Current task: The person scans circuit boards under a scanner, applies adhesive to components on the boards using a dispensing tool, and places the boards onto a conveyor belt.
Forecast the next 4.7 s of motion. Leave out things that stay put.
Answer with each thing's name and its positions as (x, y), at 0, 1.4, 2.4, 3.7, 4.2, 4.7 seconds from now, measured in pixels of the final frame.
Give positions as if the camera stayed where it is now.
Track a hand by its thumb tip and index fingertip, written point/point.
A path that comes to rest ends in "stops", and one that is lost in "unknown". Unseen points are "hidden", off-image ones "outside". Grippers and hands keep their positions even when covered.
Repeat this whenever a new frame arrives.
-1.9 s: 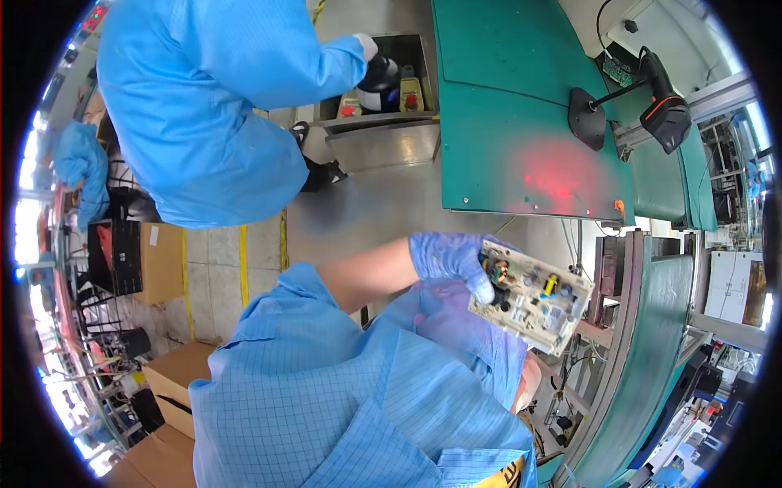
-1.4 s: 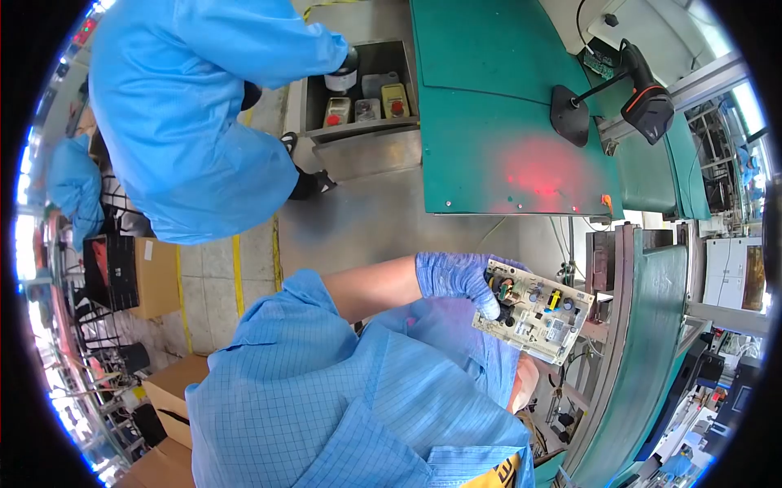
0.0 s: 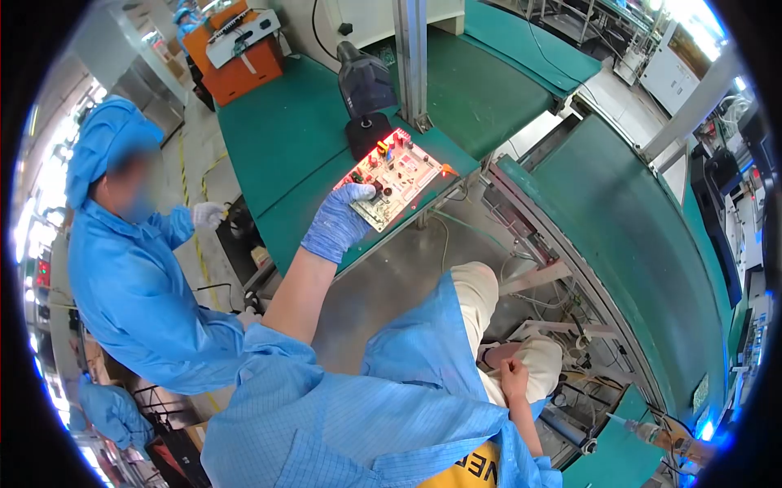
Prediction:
cream and green circuit board: (389, 179) (560, 326) (554, 349) (558, 371) stops
adhesive dispenser with blue nozzle: (660, 437) (666, 435) (650, 399) (662, 407) (665, 403) (662, 400)
left hand: (369, 192)/(381, 171) (540, 339)/(557, 312) (543, 361)/(561, 342) (547, 383)/(561, 362) stops
right hand: (503, 362)/(502, 365) (678, 429)/(677, 423) (664, 380)/(661, 357) (669, 394)/(663, 365) stops

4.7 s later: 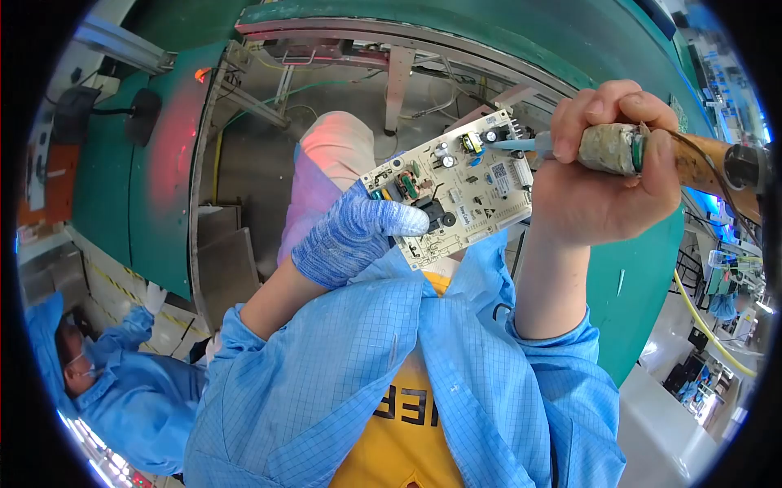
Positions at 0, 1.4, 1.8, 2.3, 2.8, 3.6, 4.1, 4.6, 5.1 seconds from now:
cream and green circuit board: (451, 189) (437, 181) (438, 177) (441, 180) (427, 158) outside (182, 6) stops
cream and green circuit board: (674, 114) (674, 114) (674, 114) (674, 114) (674, 114) (674, 114) (674, 114) (674, 114) (670, 93)
adhesive dispenser with blue nozzle: (648, 152) (656, 168) (656, 169) (657, 171) (666, 173) (693, 210) (688, 224) stops
left hand: (427, 218)/(453, 170) (419, 199)/(442, 158) (410, 192)/(438, 152) (412, 193)/(446, 151) (406, 180)/(430, 138) outside outside outside outside
right hand: (672, 150)/(634, 99) (682, 174)/(647, 122) (673, 171)/(646, 125) (675, 174)/(648, 128) (694, 190)/(659, 128) (716, 229)/(681, 170) (666, 125)/(637, 126) (644, 94)/(653, 93) (667, 92)/(670, 95)

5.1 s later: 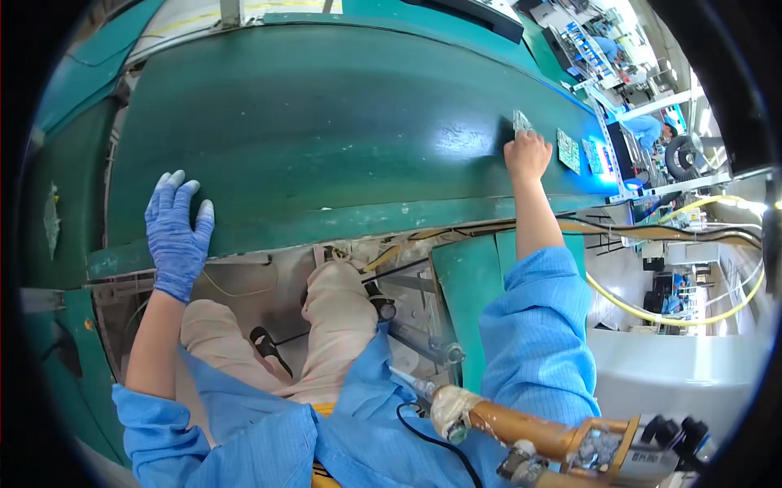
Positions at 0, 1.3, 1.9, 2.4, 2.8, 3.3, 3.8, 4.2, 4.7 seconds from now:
cream and green circuit board: (523, 126) (163, 390) (97, 445) hidden hidden (234, 405) (292, 416) (303, 431) (315, 444)
adhesive dispenser with blue nozzle: (503, 422) (510, 430) outside outside outside outside outside outside outside
left hand: (202, 205)/(193, 185) (181, 418)/(151, 372) (104, 453)/(88, 426) unknown
right hand: (516, 142)/(521, 143) (529, 445)/(516, 372) (411, 482)/(368, 469) outside/(389, 476) outside outside outside outside outside

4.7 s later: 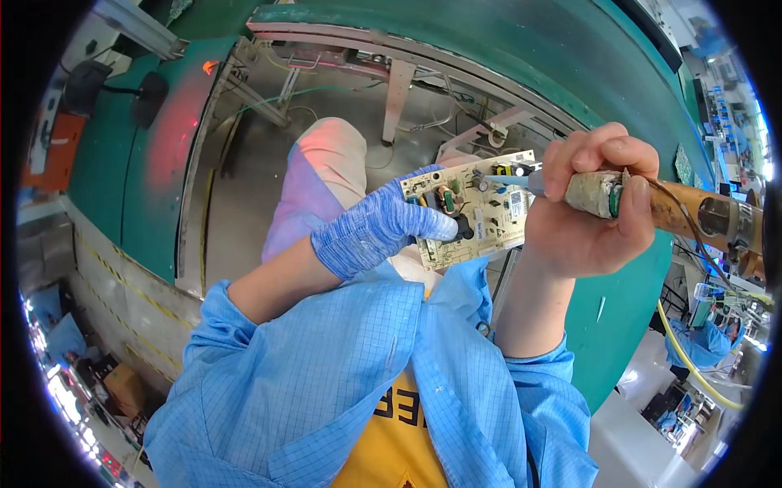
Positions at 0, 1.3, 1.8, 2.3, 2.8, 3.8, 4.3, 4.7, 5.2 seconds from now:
cream and green circuit board: (472, 210) (462, 216) (457, 209) (453, 201) (448, 194) (449, 194) (343, 13) outside outside
adhesive dispenser with blue nozzle: (639, 201) (638, 199) (645, 199) (646, 199) (649, 213) (649, 212) (675, 225) (664, 273) (664, 273)
left hand: (460, 229)/(480, 186) (446, 228)/(465, 193) (442, 220)/(465, 196) unknown
right hand: (644, 192)/(617, 148) (648, 196)/(626, 152) (675, 217)/(631, 158) (655, 198)/(634, 156) (664, 215)/(636, 170) (665, 220)/(636, 173) (699, 245)/(671, 204) (639, 198)/(625, 198) (607, 119)/(606, 131)

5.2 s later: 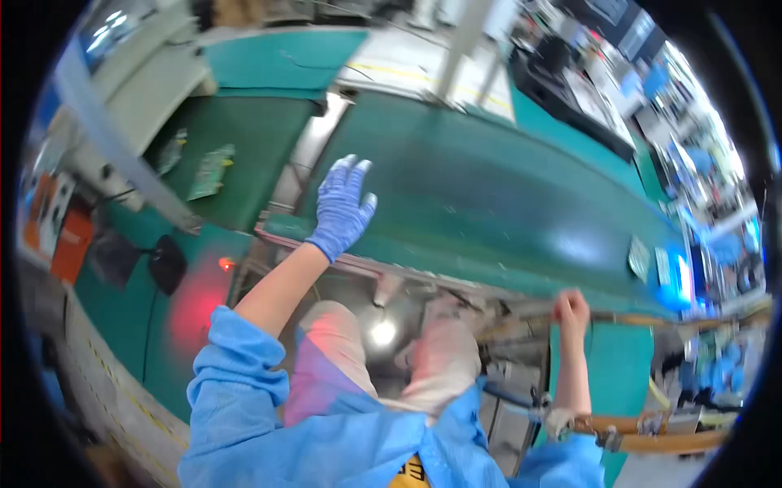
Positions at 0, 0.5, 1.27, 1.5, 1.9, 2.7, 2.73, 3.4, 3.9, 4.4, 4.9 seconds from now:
cream and green circuit board: (639, 257) (637, 254) (622, 238) (588, 208) (511, 273) (177, 357) (172, 356) (144, 325) (225, 337) (431, 381) (446, 399)
adhesive dispenser with blue nozzle: (589, 425) (589, 425) (589, 425) (589, 425) (589, 425) (594, 403) (591, 403) (579, 421) (576, 420) (577, 423) (563, 428)
left hand: (364, 195)/(359, 164) (447, 237)/(447, 209) (443, 236)/(441, 206) (501, 276)/(490, 236) (508, 305)/(511, 282) (181, 361)/(182, 327) (176, 359)/(178, 328) (144, 325)/(144, 313) (228, 349)/(235, 308) (415, 402)/(430, 360) (431, 418)/(448, 383)
right hand: (562, 295)/(561, 304) (616, 269)/(622, 268) (638, 233)/(639, 239) (624, 238)/(619, 240) (556, 330)/(550, 330) (588, 383)/(570, 378) (587, 383)/(568, 379) (573, 401)/(554, 402) (571, 415)/(554, 405) (564, 428)/(549, 408) (548, 435)/(529, 418)

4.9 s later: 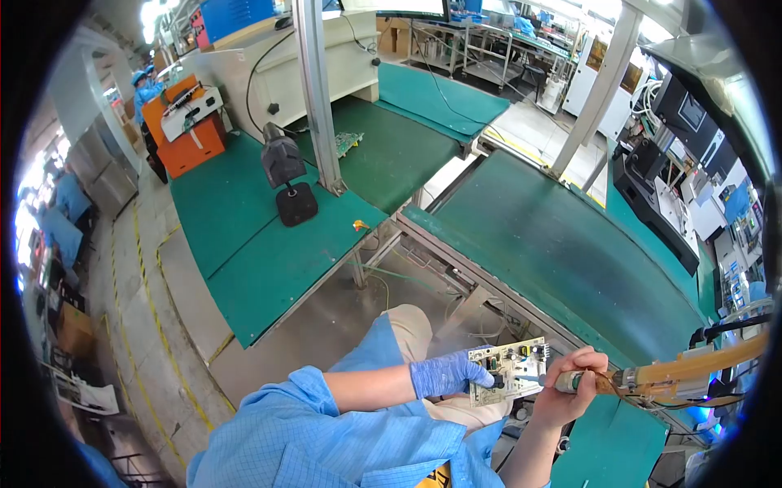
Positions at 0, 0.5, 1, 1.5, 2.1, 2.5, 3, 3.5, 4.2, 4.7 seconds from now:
cream and green circuit board: (507, 371) (501, 377) (501, 388) (500, 391) (499, 388) (498, 389) (495, 387) stops
left hand: (492, 382)/(511, 363) (489, 389)/(506, 369) (488, 401)/(504, 376) (488, 403)/(505, 380) (483, 395)/(504, 380) (486, 396)/(504, 382) (486, 389)/(501, 381) (484, 391)/(498, 381) (481, 384)/(498, 371) (482, 383)/(497, 378)
right hand: (591, 372)/(578, 364) (592, 376)/(580, 357) (587, 374)/(578, 357) (595, 381)/(578, 361) (603, 374)/(590, 357) (597, 373)/(588, 358) (605, 376)/(593, 359) (605, 377)/(592, 362) (601, 384)/(593, 370) (612, 388)/(596, 370)

